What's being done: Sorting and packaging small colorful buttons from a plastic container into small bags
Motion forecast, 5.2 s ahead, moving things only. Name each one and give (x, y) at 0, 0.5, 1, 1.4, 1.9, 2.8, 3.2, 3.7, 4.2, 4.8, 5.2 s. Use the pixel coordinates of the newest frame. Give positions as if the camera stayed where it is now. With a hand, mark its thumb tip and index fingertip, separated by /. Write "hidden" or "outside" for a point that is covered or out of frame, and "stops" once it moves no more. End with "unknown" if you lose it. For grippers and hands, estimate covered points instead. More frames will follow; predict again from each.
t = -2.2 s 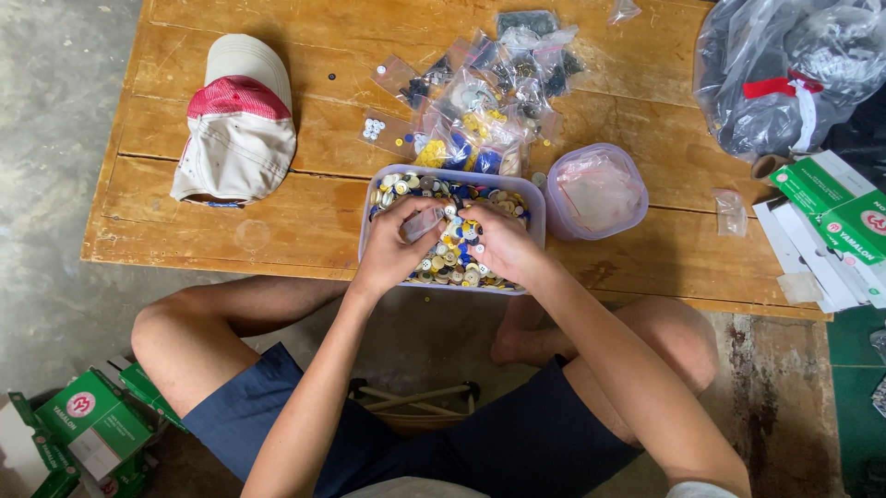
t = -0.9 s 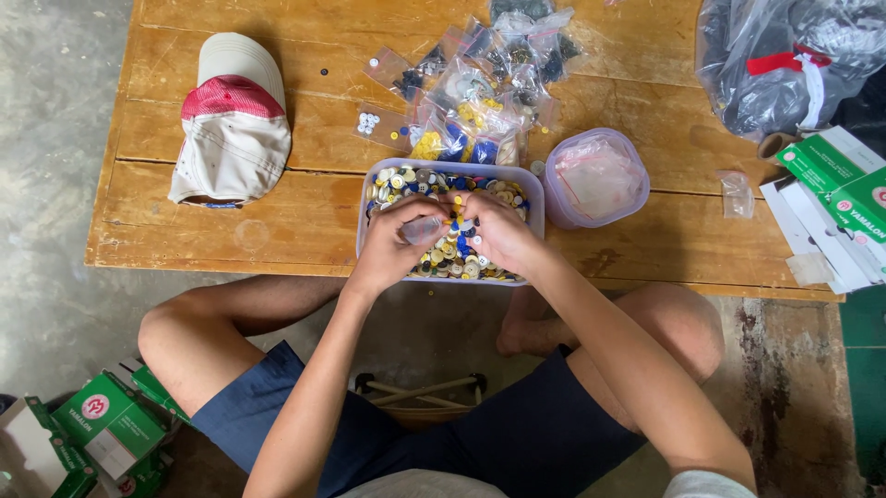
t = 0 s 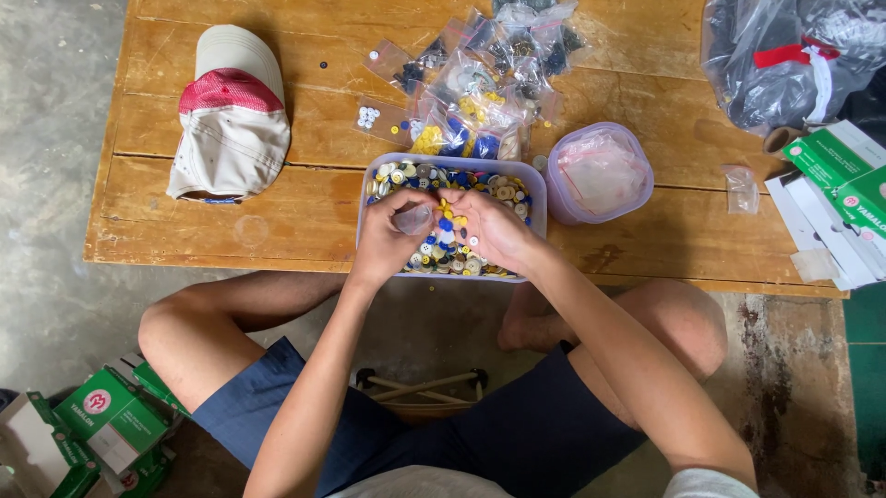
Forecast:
small clear zip bag: (414, 219) (420, 223) (421, 225) (424, 230) (416, 223) (421, 212) (419, 215) (423, 219) (426, 216) (416, 218) (406, 198)
handful of small colorful buttons: (453, 223) (457, 220) (450, 219) (455, 218) (447, 212) (466, 206) (464, 195) (454, 200) hidden hidden hidden
left hand: (437, 218)/(443, 206) (440, 222)/(449, 202) (439, 225)/(447, 209) (446, 228)/(454, 213) (445, 220)/(445, 204) (445, 223)/(437, 187) (450, 226)/(436, 192) (456, 231)/(437, 202) (450, 227)/(433, 199) (444, 223)/(444, 199) (428, 202)/(409, 182)
right hand: (458, 203)/(436, 195) (450, 203)/(437, 186) (455, 206)/(440, 186) (456, 206)/(440, 180) (461, 200)/(448, 191) (469, 207)/(443, 189) (469, 203)/(448, 181) (468, 211)/(442, 183) (453, 209)/(428, 190) (457, 199)/(446, 190) (467, 224)/(455, 218)

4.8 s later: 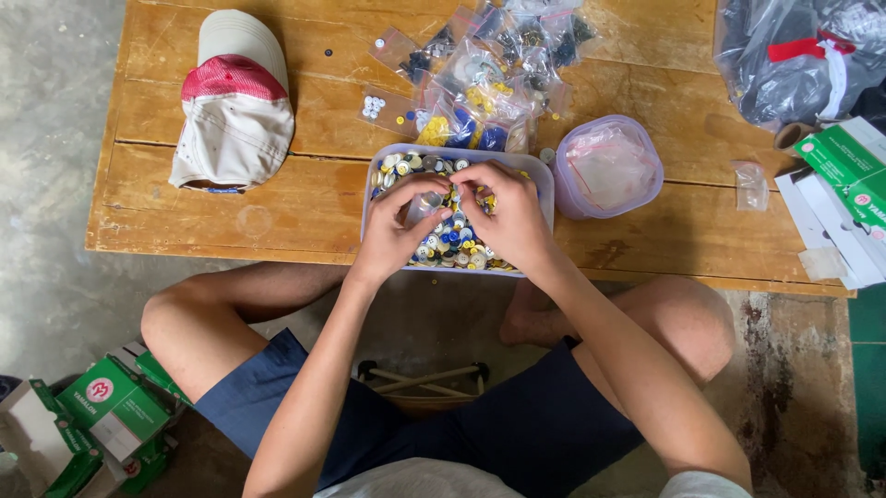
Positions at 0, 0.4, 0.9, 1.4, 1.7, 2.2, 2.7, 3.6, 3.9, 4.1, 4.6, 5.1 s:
small clear zip bag: (422, 208) (412, 187) (395, 179) (396, 174) (401, 176) (412, 182) (415, 197) (405, 174) (390, 168) (407, 183) (415, 202) (410, 185)
left hand: (450, 213)/(451, 189) (434, 192)/(415, 171) (398, 174)/(399, 158) (398, 195)/(397, 150) (399, 179)/(390, 146) (423, 181)/(408, 155) (434, 193)/(430, 178) (408, 191)/(408, 156) (398, 174)/(391, 145) (423, 196)/(411, 156) (433, 216)/(430, 177) (411, 195)/(414, 174)
right hand: (464, 189)/(452, 180) (474, 215)/(461, 208) (459, 235)/(456, 229) (464, 226)/(462, 218) (462, 212)/(450, 196) (457, 224)/(451, 210) (457, 218)/(453, 212) (454, 222)/(448, 213) (452, 208)/(444, 204) (456, 190)/(445, 181) (445, 193)/(437, 179) (457, 175)/(451, 165)

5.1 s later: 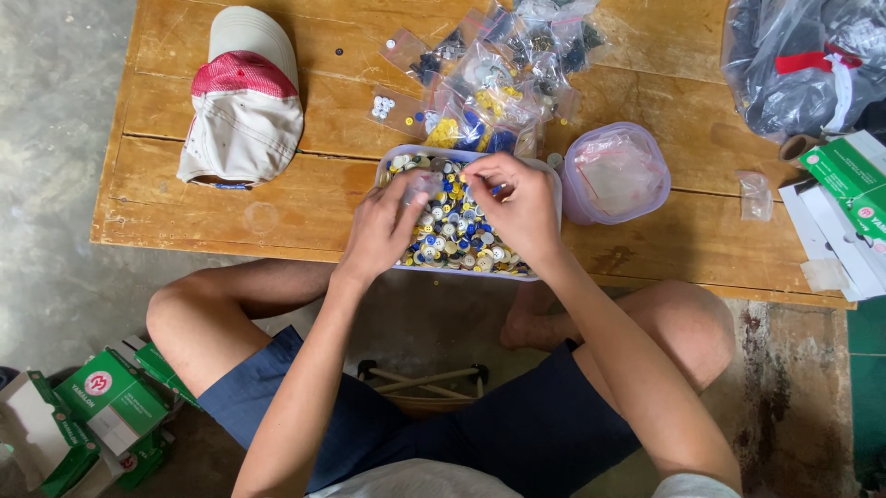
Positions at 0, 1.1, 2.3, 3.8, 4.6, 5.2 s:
small clear zip bag: (422, 188) (429, 178) (444, 192) (438, 202) (439, 195) (442, 195)
left hand: (422, 198)/(426, 177) (429, 183)/(429, 178) (435, 189)/(445, 196) (439, 227)/(445, 192) (439, 207)/(445, 194) (444, 196)/(454, 200)
right hand: (469, 180)/(464, 169) (490, 214)/(487, 210) (451, 227)/(463, 210) (471, 209)/(469, 204) (460, 228)/(458, 230) (473, 200)/(465, 195)

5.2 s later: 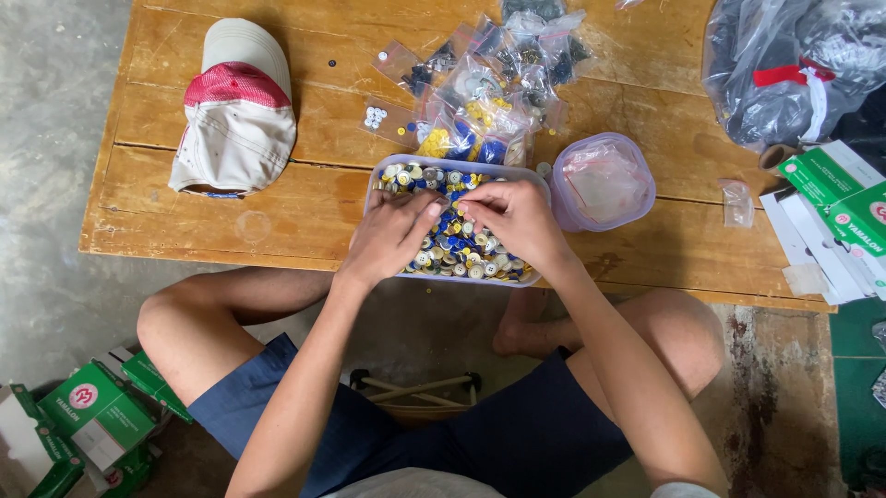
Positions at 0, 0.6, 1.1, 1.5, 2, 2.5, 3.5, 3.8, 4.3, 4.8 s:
left hand: (437, 206)/(446, 209) (442, 226)/(443, 204) (440, 215)/(440, 193) (443, 220)/(442, 192) (433, 204)/(439, 187) (426, 198)/(428, 179) (439, 230)/(446, 199) (436, 242)/(443, 215) (434, 235)/(445, 215) (435, 226)/(445, 205)
right hand: (465, 209)/(457, 204) (461, 208)/(438, 196) (472, 189)/(458, 179) (464, 241)/(457, 240) (439, 264)/(423, 263) (464, 221)/(461, 200) (454, 252)/(451, 224) (451, 251)/(445, 227) (453, 236)/(441, 225) (459, 225)/(442, 213)

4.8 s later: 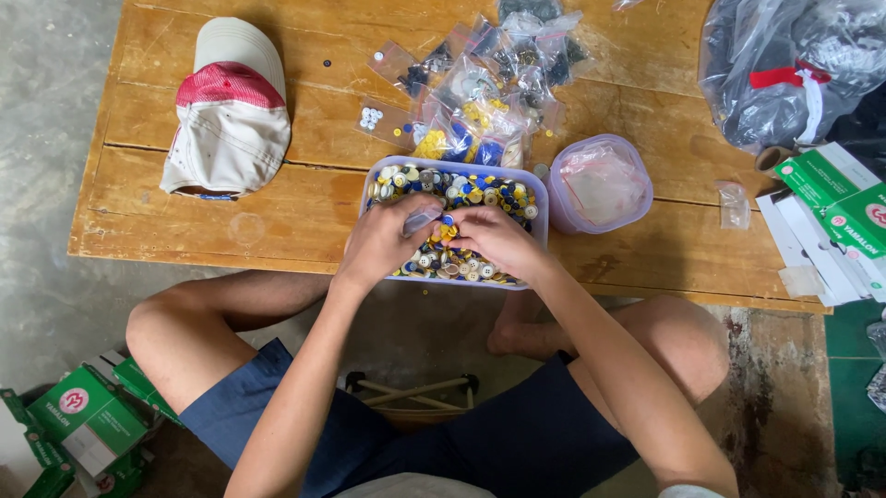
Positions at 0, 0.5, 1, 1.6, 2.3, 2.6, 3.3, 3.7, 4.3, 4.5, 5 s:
left hand: (431, 230)/(442, 209) (435, 233)/(450, 221) (433, 234)/(446, 224) (432, 234)/(445, 228) (430, 230)/(442, 216) (443, 239)/(450, 225) (445, 241)/(447, 229) (439, 232)/(441, 226) (439, 240)/(439, 236) stops
right hand: (455, 228)/(439, 216) (444, 242)/(433, 229) (455, 226)/(445, 212) (455, 230)/(434, 213) (460, 222)/(443, 208) (460, 222)/(447, 210) (451, 230)/(439, 213) (451, 227)/(437, 215) (456, 219)/(442, 217) (451, 223)/(436, 222) (456, 236)/(445, 217)

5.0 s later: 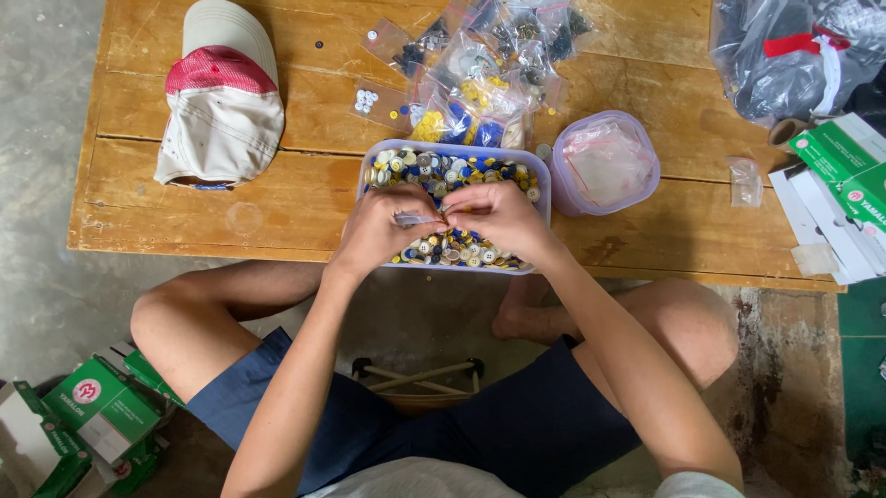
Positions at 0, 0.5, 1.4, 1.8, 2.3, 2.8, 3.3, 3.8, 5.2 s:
small clear zip bag: (413, 219) (410, 215) (413, 208) (428, 208) (418, 202) (402, 188) (408, 191) (421, 212) (403, 184)
left hand: (443, 228)/(441, 225) (442, 224)/(438, 219) (446, 227)/(435, 181) (440, 220)/(451, 189) (441, 218)/(426, 183) (422, 187)/(416, 172) (427, 195)/(418, 175) (444, 231)/(443, 199) (417, 183)/(410, 164)
right hand: (455, 221)/(443, 202) (454, 207)/(445, 192) (450, 197)/(445, 190) (455, 188)/(452, 181) (444, 192)/(428, 186) (427, 235)/(422, 218) (426, 221)/(418, 221) (454, 195)/(451, 185) (445, 228)/(436, 216)

